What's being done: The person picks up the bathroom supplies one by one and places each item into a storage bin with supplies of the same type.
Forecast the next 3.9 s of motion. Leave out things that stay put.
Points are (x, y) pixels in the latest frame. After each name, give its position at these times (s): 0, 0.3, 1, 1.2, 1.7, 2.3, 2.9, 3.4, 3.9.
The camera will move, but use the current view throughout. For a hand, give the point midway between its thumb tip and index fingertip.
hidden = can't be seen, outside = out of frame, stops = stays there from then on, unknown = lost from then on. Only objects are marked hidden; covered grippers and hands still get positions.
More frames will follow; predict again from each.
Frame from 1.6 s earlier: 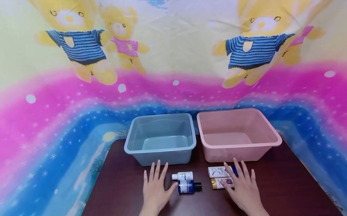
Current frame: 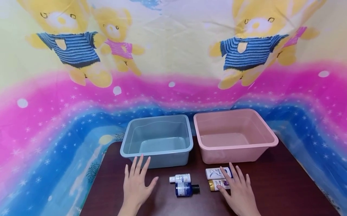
left hand: (156, 168) (152, 161) (142, 154) (138, 153) (131, 149) (130, 148) (128, 148) stops
right hand: (221, 178) (222, 179) (221, 181) (221, 181) (221, 181) (220, 183) (218, 184) (214, 184) (206, 186)

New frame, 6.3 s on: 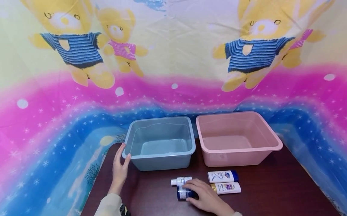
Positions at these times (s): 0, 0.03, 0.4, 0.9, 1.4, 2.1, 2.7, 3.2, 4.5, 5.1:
dark blue bottle with black cap: (187, 193) (187, 193) (187, 192) (187, 191) (187, 191) (187, 191) (187, 192) (187, 193) (185, 190) (182, 186)
right hand: (185, 194) (185, 194) (185, 194) (185, 193) (185, 193) (185, 193) (185, 194) (185, 195) (184, 192) (180, 188)

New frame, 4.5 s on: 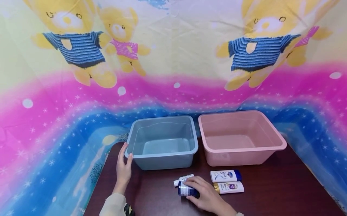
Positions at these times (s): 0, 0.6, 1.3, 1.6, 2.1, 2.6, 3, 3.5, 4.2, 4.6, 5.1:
dark blue bottle with black cap: (188, 190) (184, 185) (179, 178) (179, 173) (178, 168) (176, 160) (176, 155) (176, 152) (177, 145) (177, 143) (177, 142)
right hand: (186, 191) (183, 188) (178, 180) (178, 176) (176, 169) (174, 162) (175, 157) (174, 154) (176, 148) (176, 146) (175, 145)

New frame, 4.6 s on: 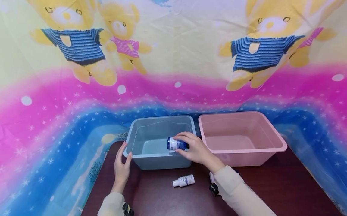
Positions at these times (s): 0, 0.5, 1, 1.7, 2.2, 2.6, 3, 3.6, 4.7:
dark blue bottle with black cap: (177, 143) (177, 143) (176, 142) (173, 139) (172, 136) stops
right hand: (176, 146) (175, 145) (174, 144) (172, 140) (171, 137) (171, 136) stops

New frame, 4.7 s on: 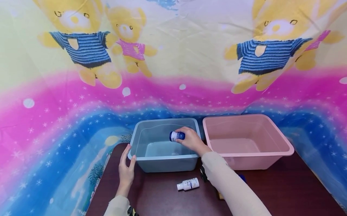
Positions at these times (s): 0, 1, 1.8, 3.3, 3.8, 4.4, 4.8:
dark blue bottle with black cap: (178, 137) (182, 151) stops
right hand: (177, 137) (179, 133) (183, 132) (191, 144) (191, 153) (191, 163) (189, 170)

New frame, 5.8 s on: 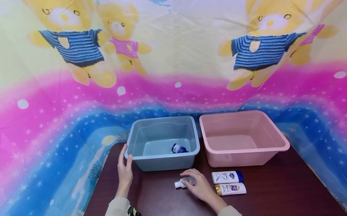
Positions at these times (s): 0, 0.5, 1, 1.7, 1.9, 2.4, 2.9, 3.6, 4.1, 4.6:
small white bottle with white cap: (185, 182) (186, 183) (186, 182) (185, 182) (185, 182) (185, 183) (184, 183) (180, 182) (179, 181) (179, 179)

